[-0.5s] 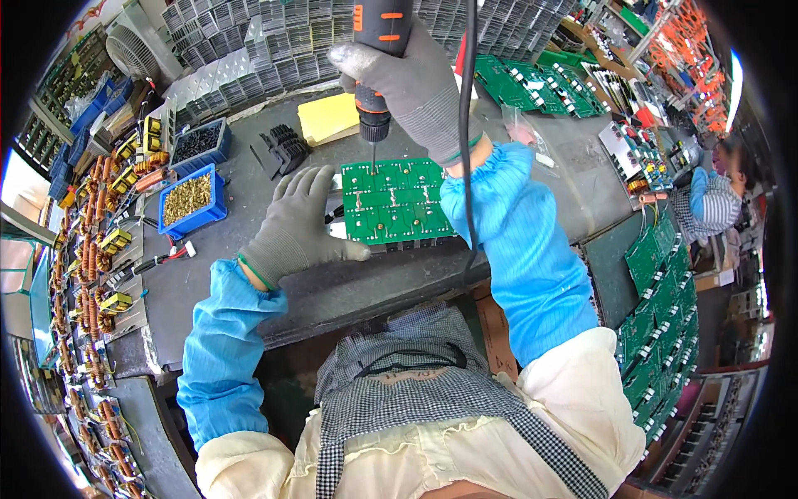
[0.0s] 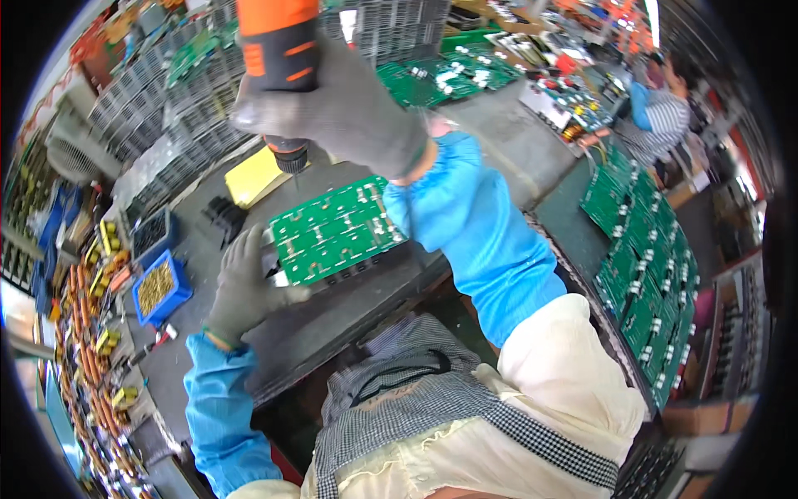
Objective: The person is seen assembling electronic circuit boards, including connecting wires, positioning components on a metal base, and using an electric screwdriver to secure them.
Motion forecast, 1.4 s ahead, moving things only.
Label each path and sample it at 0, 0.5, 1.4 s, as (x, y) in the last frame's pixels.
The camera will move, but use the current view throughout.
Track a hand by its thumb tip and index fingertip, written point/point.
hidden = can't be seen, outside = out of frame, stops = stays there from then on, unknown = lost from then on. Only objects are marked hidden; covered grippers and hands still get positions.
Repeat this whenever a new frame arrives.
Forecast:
orange and black electric screwdriver: (283, 72) (510, 215) (513, 196)
left hand: (308, 297)/(260, 225) (291, 299)/(254, 230) (275, 298)/(273, 251)
right hand: (249, 128)/(253, 87) (508, 197)/(494, 190) (419, 229)/(412, 194)

